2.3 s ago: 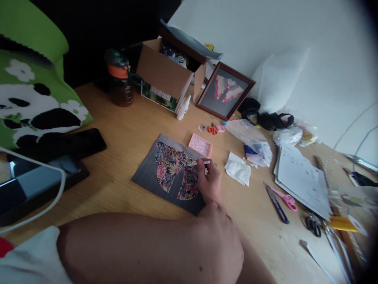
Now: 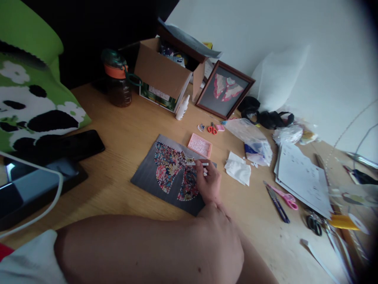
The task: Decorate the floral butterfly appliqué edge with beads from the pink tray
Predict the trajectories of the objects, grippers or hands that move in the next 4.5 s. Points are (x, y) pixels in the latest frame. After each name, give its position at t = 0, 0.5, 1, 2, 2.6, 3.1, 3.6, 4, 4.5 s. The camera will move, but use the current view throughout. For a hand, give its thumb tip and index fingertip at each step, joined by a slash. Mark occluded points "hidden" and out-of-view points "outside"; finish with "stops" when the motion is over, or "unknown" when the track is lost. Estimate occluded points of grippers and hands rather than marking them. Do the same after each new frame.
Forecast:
white bead picker pen: (198, 164) (197, 164) (197, 164) (195, 165) (196, 165) (198, 165) (229, 159) (256, 228) (243, 279)
left hand: (226, 240)/(223, 227) (225, 239)/(224, 231) (227, 240)/(225, 227) (227, 242)/(225, 231) (226, 244)/(224, 230) (227, 242)/(225, 228) (229, 261)/(236, 244) outside/(254, 283) outside
right hand: (198, 162)/(195, 164) (198, 162)/(196, 165) (197, 162)/(195, 165) (195, 164)/(192, 166) (196, 163)/(193, 165) (198, 163)/(195, 163) (229, 160)/(223, 155) (245, 231)/(240, 218) outside

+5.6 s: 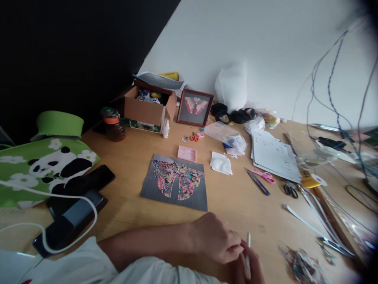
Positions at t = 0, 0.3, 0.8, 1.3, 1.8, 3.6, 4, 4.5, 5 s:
white bead picker pen: (248, 254) (231, 178) (212, 168) (210, 167) (209, 169) (188, 168) stops
left hand: (242, 251)/(234, 245) (236, 254)/(225, 254) (225, 232)/(218, 232) (229, 232)/(217, 229) (228, 222)/(218, 224) (233, 237)/(224, 231) stops
right hand: (236, 254)/(234, 242) (222, 180)/(222, 172) (206, 171)/(205, 164) (206, 170)/(204, 164) (207, 172)/(204, 166) (188, 167)/(186, 169) stops

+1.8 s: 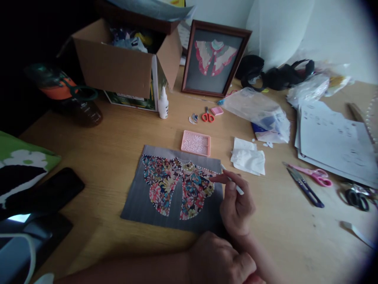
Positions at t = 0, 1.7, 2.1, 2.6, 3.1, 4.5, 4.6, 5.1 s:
white bead picker pen: (232, 180) (195, 174) stops
left hand: (267, 283)/(243, 273) outside/(250, 276) outside/(250, 276) outside/(251, 276) outside/(251, 276) outside/(251, 278) stops
right hand: (228, 184)/(223, 173) (195, 173)/(191, 174) (195, 173)/(191, 175) (195, 173)/(191, 174) (195, 173)/(191, 175) (196, 173)/(192, 175) stops

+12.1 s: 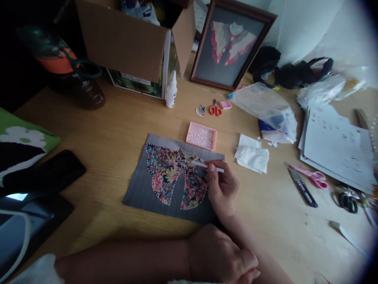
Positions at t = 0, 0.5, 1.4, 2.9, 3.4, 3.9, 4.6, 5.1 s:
white bead picker pen: (207, 166) (223, 162) (232, 164) (236, 161) (234, 161) (233, 142) (242, 147) (237, 146)
left hand: (260, 280)/(244, 265) outside/(246, 270) outside/(238, 272) unknown
right hand: (211, 166)/(205, 166) (224, 164)/(217, 160) (231, 166)/(224, 157) (238, 163)/(231, 157) (240, 165)/(229, 158) (242, 141)/(228, 143) (253, 143)/(240, 145) (247, 143)/(237, 145)

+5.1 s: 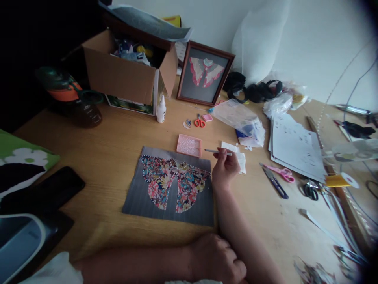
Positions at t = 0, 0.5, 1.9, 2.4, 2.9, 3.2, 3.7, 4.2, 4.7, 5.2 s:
white bead picker pen: (218, 152) (215, 152) (207, 140) (209, 143) (209, 144) (229, 142) (235, 170) (239, 192) (227, 189) (223, 189)
right hand: (224, 149)/(218, 151) (219, 149)/(215, 152) (210, 135)/(205, 141) (206, 140)/(204, 147) (208, 140)/(205, 147) (228, 138)/(224, 144) (240, 168)/(231, 168) (245, 193)/(235, 189) (236, 186)/(222, 188) (228, 186)/(220, 189)

